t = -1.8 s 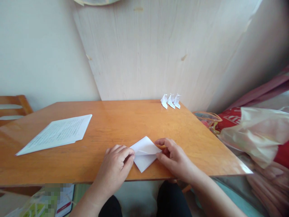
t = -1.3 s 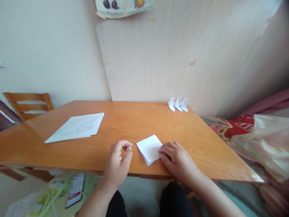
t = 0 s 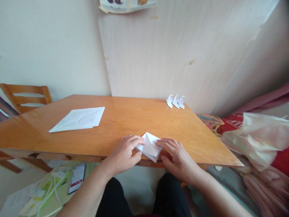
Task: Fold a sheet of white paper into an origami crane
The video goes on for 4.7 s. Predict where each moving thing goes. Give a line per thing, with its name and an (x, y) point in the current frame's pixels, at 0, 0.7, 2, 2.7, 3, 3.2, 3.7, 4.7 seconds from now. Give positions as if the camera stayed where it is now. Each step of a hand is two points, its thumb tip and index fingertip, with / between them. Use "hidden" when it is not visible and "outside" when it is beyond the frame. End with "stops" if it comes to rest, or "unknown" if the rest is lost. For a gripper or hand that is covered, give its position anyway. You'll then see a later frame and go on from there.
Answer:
left hand: (138, 152)/(146, 146) (138, 145)/(144, 142) (135, 146)/(143, 143) (139, 157)/(145, 151) (139, 155)/(144, 154) (143, 156)/(144, 153) (139, 157)/(146, 152) (141, 156)/(146, 153)
right hand: (166, 156)/(156, 145) (164, 155)/(157, 143) (170, 155)/(160, 144) (170, 153)/(162, 142) (168, 148)/(161, 140) (167, 145)/(161, 138) (167, 146)/(161, 139) (161, 148)/(155, 146)

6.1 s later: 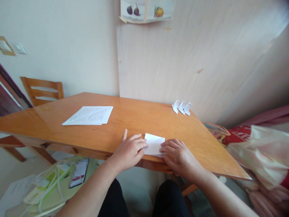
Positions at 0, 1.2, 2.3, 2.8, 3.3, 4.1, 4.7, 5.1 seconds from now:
left hand: (143, 151)/(149, 151) (139, 153)/(143, 156) stops
right hand: (165, 156)/(160, 154) (163, 148)/(163, 153) (160, 146)/(165, 150) (161, 146)/(165, 150) (160, 146)/(165, 150) (160, 147)/(163, 147) (160, 147)/(161, 149) (161, 147)/(160, 148)

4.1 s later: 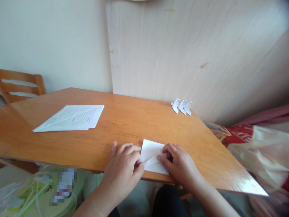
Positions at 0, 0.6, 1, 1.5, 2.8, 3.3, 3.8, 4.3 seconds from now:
left hand: (142, 162)/(139, 168) (141, 163)/(140, 168) (140, 163)/(139, 168) (140, 163)/(139, 169) (139, 162)/(141, 166) (135, 163)/(139, 168) (141, 166)/(140, 167) (148, 162)/(140, 167)
right hand: (161, 156)/(164, 157) (161, 157)/(162, 159) (162, 157)/(161, 158) (161, 160)/(158, 158) (154, 162)/(157, 162) (152, 163)/(157, 163) (156, 160)/(159, 164) (159, 159)/(159, 162)

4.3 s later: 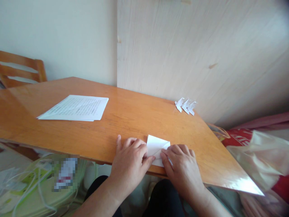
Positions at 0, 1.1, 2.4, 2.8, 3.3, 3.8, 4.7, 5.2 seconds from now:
left hand: (153, 157)/(146, 160) (144, 154)/(147, 157) (146, 156)/(145, 161) (141, 158)/(144, 161) (153, 154)/(157, 159) (153, 156)/(161, 159) (152, 157)/(164, 158) (153, 157)/(164, 159)
right hand: (164, 154)/(163, 158) (162, 153)/(164, 156) (165, 152)/(163, 155) (165, 152)/(163, 155) (165, 152)/(163, 156) (167, 151)/(164, 156) (170, 155)/(165, 156) (170, 160)/(166, 157)

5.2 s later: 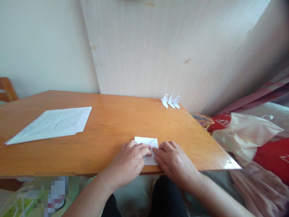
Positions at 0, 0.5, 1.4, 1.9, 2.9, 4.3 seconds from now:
left hand: (141, 159)/(152, 158) (142, 159)/(152, 158) (142, 158)/(153, 153) (140, 157)/(151, 147) (139, 157)/(155, 149) (140, 158)/(152, 155)
right hand: (157, 157)/(154, 155) (163, 159)/(160, 159) (159, 150)/(160, 154) (158, 151)/(159, 155) (151, 154)/(151, 158) (142, 159)/(145, 162)

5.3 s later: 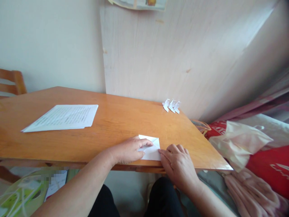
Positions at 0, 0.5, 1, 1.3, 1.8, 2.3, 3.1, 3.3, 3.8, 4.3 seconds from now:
folded white origami paper: (149, 148) (150, 147) (150, 147) (149, 149) (153, 153) (149, 153) stops
left hand: (142, 154)/(153, 146) (142, 153)/(153, 149) (143, 153)/(155, 150) (143, 143)/(148, 141) (143, 153)/(147, 152) (140, 151)/(148, 147) (138, 151)/(147, 148) stops
right hand: (163, 155)/(162, 158) (158, 166)/(154, 157) (160, 169)/(157, 153) (157, 167)/(154, 156) (159, 156)/(158, 153) (157, 148)/(150, 145) (162, 151)/(156, 144) (153, 161)/(150, 151) (161, 164)/(158, 154) (162, 163)/(158, 153)

